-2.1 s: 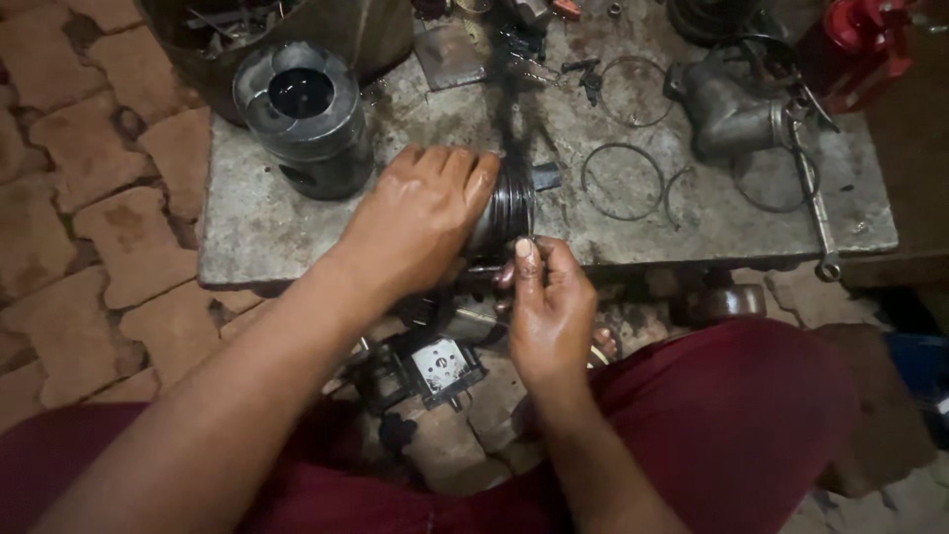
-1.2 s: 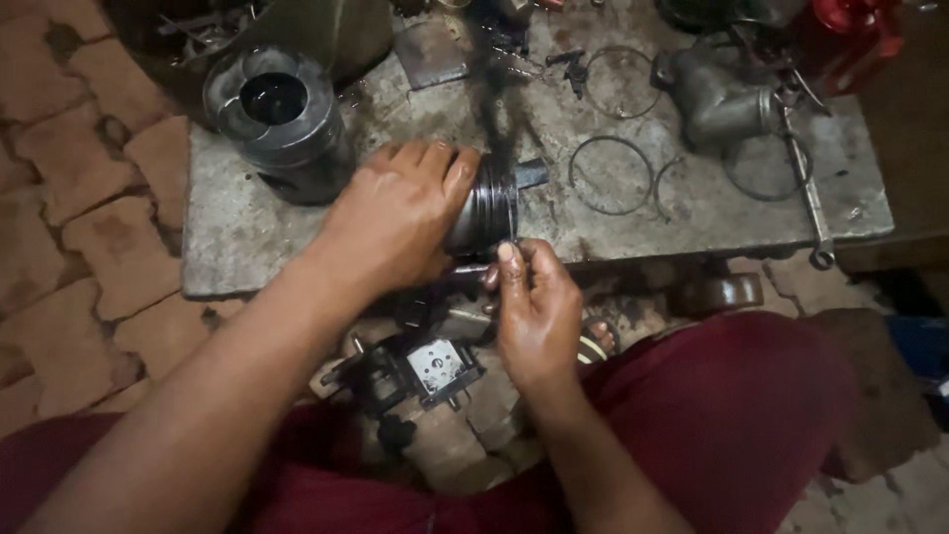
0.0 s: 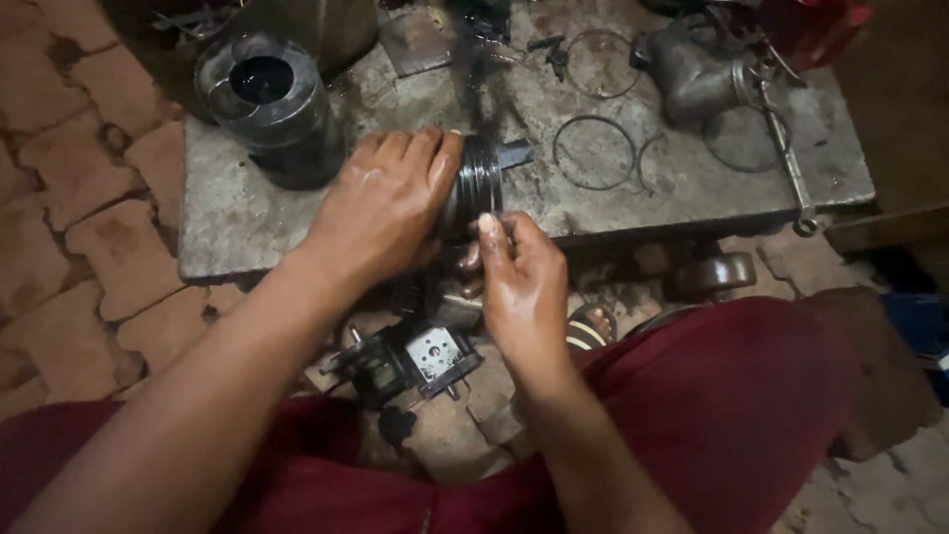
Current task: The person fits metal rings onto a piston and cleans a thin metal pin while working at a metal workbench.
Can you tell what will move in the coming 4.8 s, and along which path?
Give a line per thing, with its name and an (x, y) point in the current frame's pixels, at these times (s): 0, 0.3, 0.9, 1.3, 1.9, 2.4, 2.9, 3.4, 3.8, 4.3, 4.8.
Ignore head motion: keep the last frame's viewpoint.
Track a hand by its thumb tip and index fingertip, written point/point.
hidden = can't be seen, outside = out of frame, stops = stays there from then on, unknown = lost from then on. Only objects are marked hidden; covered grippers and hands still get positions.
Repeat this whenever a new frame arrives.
thin curved metal ring fragment: (494, 211) (491, 221) (497, 193) (497, 211) (500, 218) (505, 178) (627, 162) (568, 193) (561, 252) (594, 220) (560, 208)
left hand: (428, 234)/(452, 132) (423, 233)/(450, 139) (424, 221)/(450, 134) (421, 233)/(451, 138) (429, 222)/(458, 150) (439, 208)/(459, 153) (442, 204)/(462, 147) (443, 238)/(464, 132) (456, 246)/(463, 136) (463, 246)/(464, 135) (469, 245)/(451, 137)
right hand: (483, 223)/(472, 243) (482, 226)/(473, 241) (484, 209)/(476, 226) (490, 225)/(481, 240) (490, 225)/(480, 239) (525, 176)/(520, 195) (630, 161)/(615, 164) (571, 228)/(551, 219) (560, 270)/(558, 243) (599, 251)/(579, 238) (587, 235)/(580, 192)

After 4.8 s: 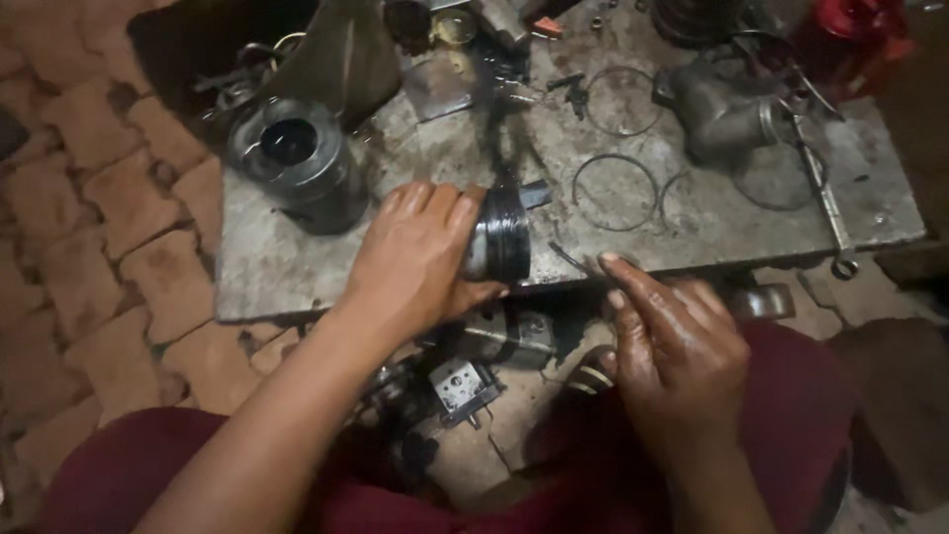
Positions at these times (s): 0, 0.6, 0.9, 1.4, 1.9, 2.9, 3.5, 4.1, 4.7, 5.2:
dark oily grooved piston: (483, 237) (481, 237) (483, 232) (487, 231) (488, 232) (486, 218) (480, 224) (485, 216) (482, 212) (485, 221)
thin curved metal ring fragment: (587, 270) (541, 252) (549, 252) (545, 260) (536, 251) (540, 224) (519, 204) (543, 243) (520, 199) (524, 208)
left hand: (493, 295)/(475, 192) (501, 290)/(464, 205) (506, 282)/(465, 199) (511, 285)/(471, 179) (511, 286)/(474, 182) (511, 262)/(470, 175) (497, 256)/(471, 177) (511, 267)/(465, 175) (506, 241)/(468, 169) (496, 269)/(471, 171)
right hand: (616, 298)/(608, 255) (548, 279)/(562, 258) (554, 285)/(564, 264) (552, 288)/(563, 269) (542, 281)/(547, 271) (541, 238)/(548, 234) (518, 212)/(529, 211) (548, 259)/(562, 254) (524, 210)/(533, 206) (525, 214)/(536, 212)

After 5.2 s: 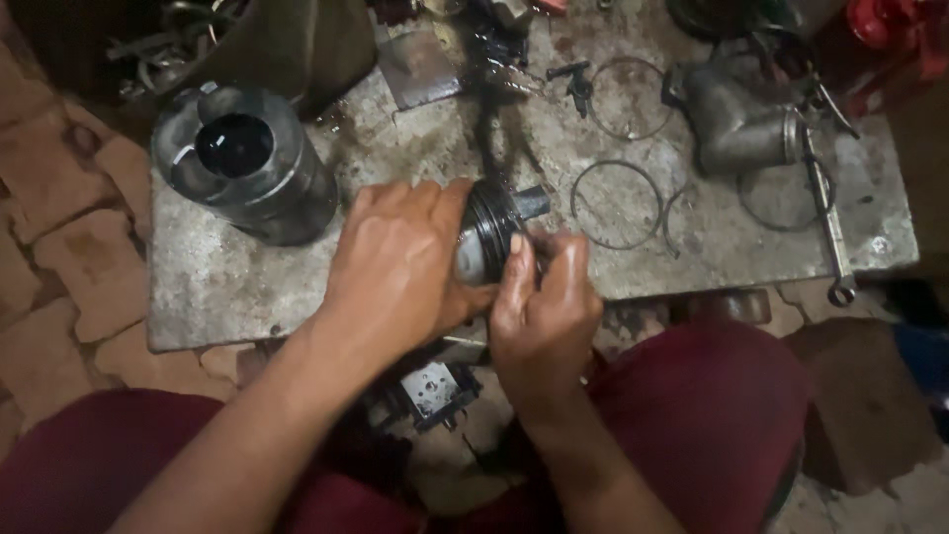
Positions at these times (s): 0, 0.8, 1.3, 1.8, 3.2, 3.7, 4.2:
thin curved metal ring fragment: (519, 228) (509, 207) (553, 282) (523, 236) (509, 241) (509, 245) (507, 226)
left hand: (482, 291)/(456, 178) (476, 299)/(470, 187) (483, 286)/(451, 165) (485, 288)/(463, 175) (485, 278)/(456, 152) (475, 283)/(463, 165) (471, 273)/(466, 165)
right hand: (519, 236)/(532, 233) (516, 225)/(534, 223) (560, 301)/(572, 295) (527, 258)/(537, 248) (506, 258)/(521, 252) (505, 259)/(521, 254) (504, 241)/(517, 238)

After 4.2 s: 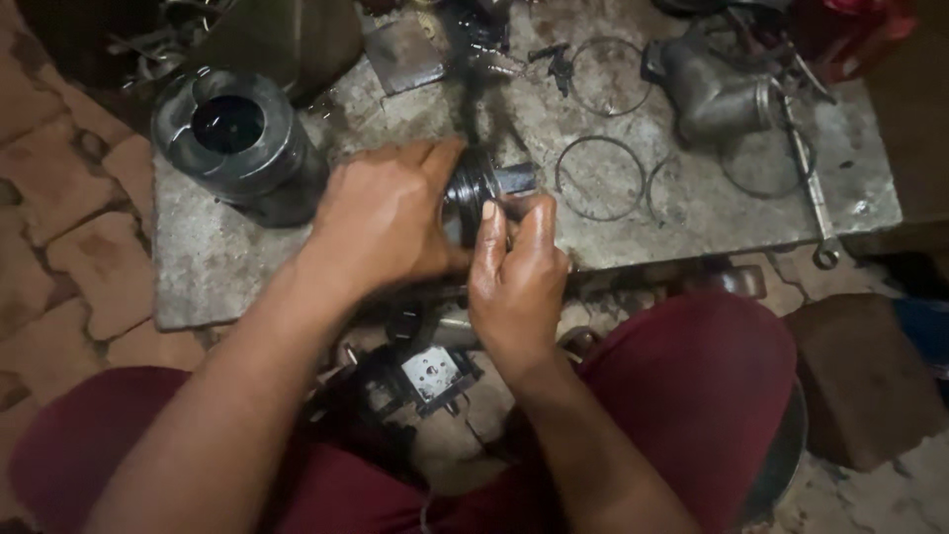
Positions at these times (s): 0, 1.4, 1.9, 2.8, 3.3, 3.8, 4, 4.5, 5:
thin curved metal ring fragment: (494, 196) (497, 206) (532, 279) (511, 239) (512, 246) (500, 204) (506, 219) (493, 194) (568, 287)
left hand: (464, 247)/(454, 142) (467, 260)/(455, 141) (475, 240)/(438, 120) (474, 279)/(454, 149) (474, 270)/(458, 150) (468, 272)/(457, 152) (468, 276)/(454, 156) (451, 258)/(448, 159) (459, 244)/(427, 127)
right hand: (492, 210)/(504, 207) (496, 223)/(508, 215) (535, 279)/(548, 277) (513, 256)/(528, 250) (507, 264)/(522, 258) (498, 220)/(512, 221) (503, 231)/(519, 234) (492, 202)/(509, 206) (567, 299)/(573, 311)

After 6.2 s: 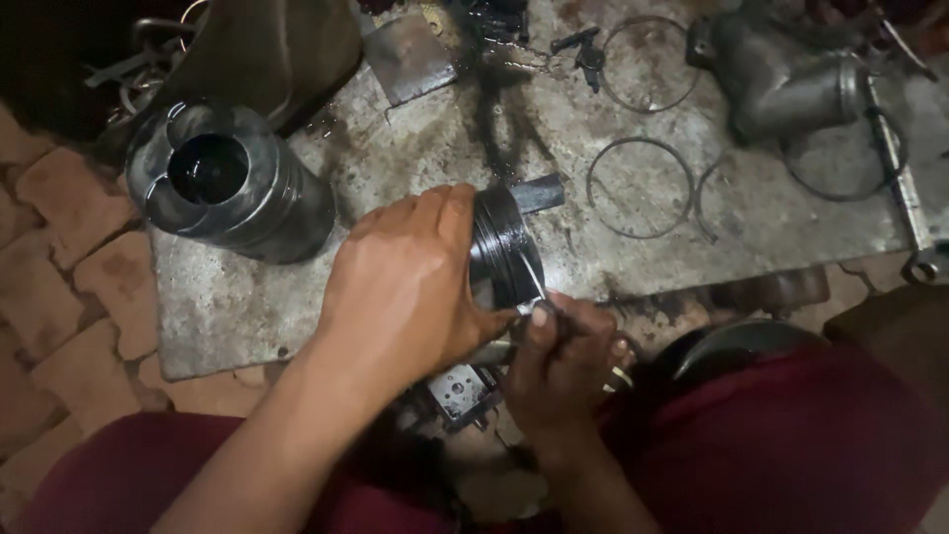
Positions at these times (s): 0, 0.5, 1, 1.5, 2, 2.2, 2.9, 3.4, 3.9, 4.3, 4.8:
dark oily grooved piston: (483, 252) (479, 249) (482, 251) (487, 255) (479, 251) (477, 243) (484, 238) (479, 216) (483, 237) (485, 235) (477, 219)
thin curved metal ring fragment: (538, 289) (530, 272) (538, 287) (536, 277) (595, 326) (537, 268) (540, 257) (549, 297) (541, 248) (536, 257) (544, 292)
left hand: (500, 309)/(459, 190) (507, 298)/(455, 190) (503, 307)/(458, 193) (498, 303)/(460, 195) (503, 298)/(453, 181) (490, 300)/(452, 184) (495, 293)/(450, 188) (510, 287)/(444, 198) (495, 287)/(463, 171) (497, 282)/(463, 168) (499, 284)/(452, 159)
right hand: (539, 314)/(558, 303) (525, 294)/(548, 294) (548, 301)/(526, 319) (541, 290)/(530, 322) (610, 344)/(584, 370) (550, 286)/(537, 321) (547, 266)/(539, 304) (560, 305)/(560, 344) (552, 260)/(536, 299) (540, 270)/(531, 307) (552, 295)/(548, 321)

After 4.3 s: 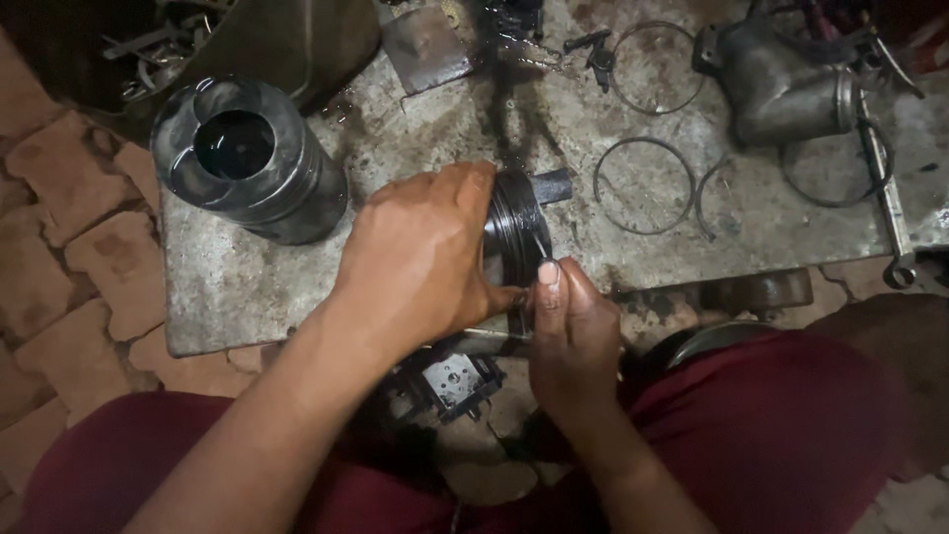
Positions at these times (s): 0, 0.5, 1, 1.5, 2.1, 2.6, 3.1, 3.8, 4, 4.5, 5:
thin curved metal ring fragment: (544, 257) (550, 291) (538, 237) (578, 270) (536, 259) (533, 268) (538, 287) (539, 232) (540, 228) (531, 246) (554, 267)
left hand: (505, 279)/(479, 167) (507, 282)/(469, 158) (487, 288)/(481, 163) (496, 283)/(484, 159) (486, 273)/(486, 165) (490, 300)/(485, 174) (499, 275)/(488, 146) (490, 286)/(484, 161) (485, 284)/(485, 160) (490, 276)/(491, 151) (492, 281)/(486, 165)
right hand: (548, 270)/(537, 306) (558, 295)/(552, 320) (547, 251)/(530, 289) (587, 291)/(566, 320) (539, 270)/(525, 309) (540, 270)/(533, 307) (546, 286)/(541, 319) (545, 246)/(531, 285) (550, 245)/(535, 284) (535, 263)/(528, 296) (564, 281)/(545, 314)

